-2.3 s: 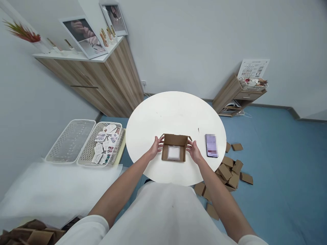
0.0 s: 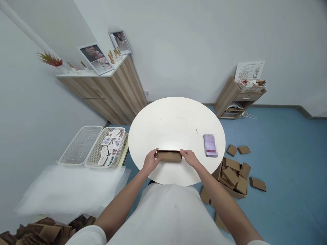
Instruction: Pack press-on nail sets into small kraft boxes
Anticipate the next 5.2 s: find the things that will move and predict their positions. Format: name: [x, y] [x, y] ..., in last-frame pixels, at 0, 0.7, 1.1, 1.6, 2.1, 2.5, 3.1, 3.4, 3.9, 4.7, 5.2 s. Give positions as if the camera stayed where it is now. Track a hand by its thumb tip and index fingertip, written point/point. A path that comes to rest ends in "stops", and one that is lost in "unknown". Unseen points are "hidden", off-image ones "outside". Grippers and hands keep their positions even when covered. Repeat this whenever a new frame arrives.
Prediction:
small kraft mailer box: [169, 156] [171, 162] [174, 162] [172, 165] [173, 168] [177, 173] [231, 185] [239, 173] [239, 173] [239, 173] hidden
left hand: [161, 157]/[159, 149] [158, 161]/[159, 156] [158, 170]/[160, 165] [158, 167]/[156, 163] [160, 168]/[160, 159] [172, 163]/[171, 161] [252, 180]/[246, 177] [252, 185]/[243, 175] [208, 171]/[203, 167] [164, 163]/[162, 160] [135, 183]/[133, 179]
right hand: [181, 151]/[180, 157] [181, 162]/[181, 157] [177, 172]/[179, 163] [176, 175]/[182, 166] [178, 178]/[181, 166] [190, 178]/[193, 171] [268, 203]/[275, 201] [261, 203]/[272, 203] [224, 168]/[225, 160] [184, 155]/[185, 149] [152, 168]/[148, 161]

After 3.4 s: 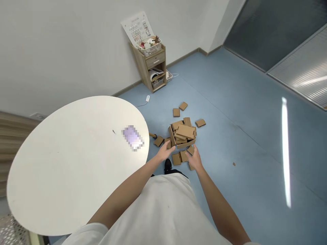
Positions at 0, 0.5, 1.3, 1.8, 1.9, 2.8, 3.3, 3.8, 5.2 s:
left hand: [174, 147]/[170, 141] [136, 168]/[136, 164] [80, 208]/[84, 201] outside outside outside outside outside outside
right hand: [186, 152]/[194, 144] [150, 152]/[150, 142] [105, 174]/[106, 164] [65, 230]/[57, 226] [55, 243]/[48, 239] outside outside outside outside

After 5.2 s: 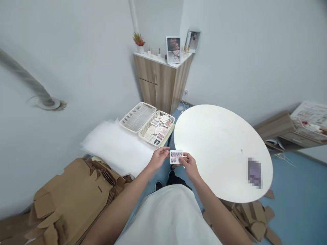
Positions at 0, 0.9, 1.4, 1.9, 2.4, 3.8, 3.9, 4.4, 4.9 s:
card of purple press-on nails: [176, 157] [226, 165] [222, 161] [202, 153] [193, 152] [186, 146] [186, 146] [183, 136] [183, 134]
left hand: [169, 150]/[171, 148] [223, 165]/[217, 165] [218, 160]/[214, 155] [199, 151]/[196, 148] [189, 152]/[189, 146] [179, 155]/[182, 149] [179, 155]/[182, 149] [179, 146]/[180, 139] [179, 144]/[180, 138]
right hand: [181, 157]/[180, 156] [232, 167]/[227, 162] [229, 161]/[225, 159] [204, 159]/[207, 150] [190, 157]/[193, 150] [185, 155]/[186, 150] [184, 155]/[185, 150] [181, 145]/[182, 141] [180, 144]/[183, 139]

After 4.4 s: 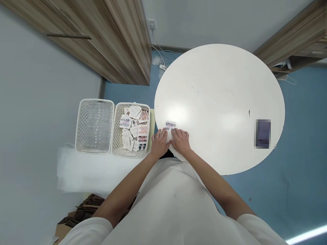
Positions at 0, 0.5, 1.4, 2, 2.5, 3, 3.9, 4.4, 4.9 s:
left hand: [170, 142]/[168, 132] [169, 141]/[168, 130] [171, 145]/[168, 133] [176, 168]/[173, 159] [157, 201]/[153, 188] [133, 210]/[126, 195] [88, 154]/[84, 149] [89, 149]/[90, 147] [93, 151]/[90, 147]
right hand: [172, 140]/[172, 132] [171, 139]/[171, 129] [181, 149]/[181, 138] [198, 161]/[191, 152] [177, 180]/[169, 177] [144, 183]/[141, 181] [98, 149]/[97, 146] [99, 149]/[105, 147] [98, 149]/[102, 147]

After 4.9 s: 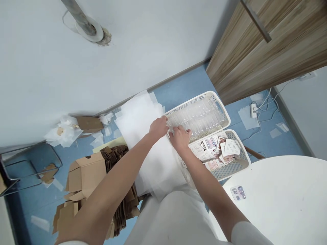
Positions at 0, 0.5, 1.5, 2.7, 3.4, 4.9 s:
clear hinged plastic case: hidden [170, 127] [190, 216] outside outside outside
left hand: [167, 128]/[167, 121] [166, 128]/[166, 122] [178, 220]/[179, 205] outside outside outside
right hand: [172, 132]/[173, 131] [170, 131]/[173, 130] [206, 226]/[206, 205] outside outside outside

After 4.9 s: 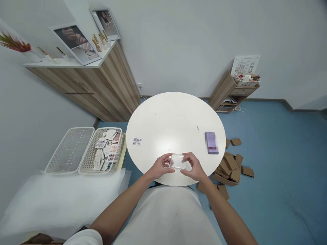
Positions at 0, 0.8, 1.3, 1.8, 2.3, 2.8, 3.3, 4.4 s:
clear hinged plastic case: [178, 161] [180, 157] [177, 156] [178, 154] [177, 151] [177, 147] stops
left hand: [175, 171]/[174, 155] [176, 164]/[172, 152] [175, 166]/[172, 160] [175, 164]/[172, 159] [175, 165]/[172, 157] [174, 163]/[171, 154] [153, 163]/[154, 157] [135, 148]/[136, 138]
right hand: [182, 171]/[183, 161] [185, 162]/[185, 155] [184, 152]/[180, 153] [182, 162]/[182, 157] [179, 165]/[180, 159] [178, 163]/[181, 153] [167, 160]/[168, 153] [141, 149]/[144, 139]

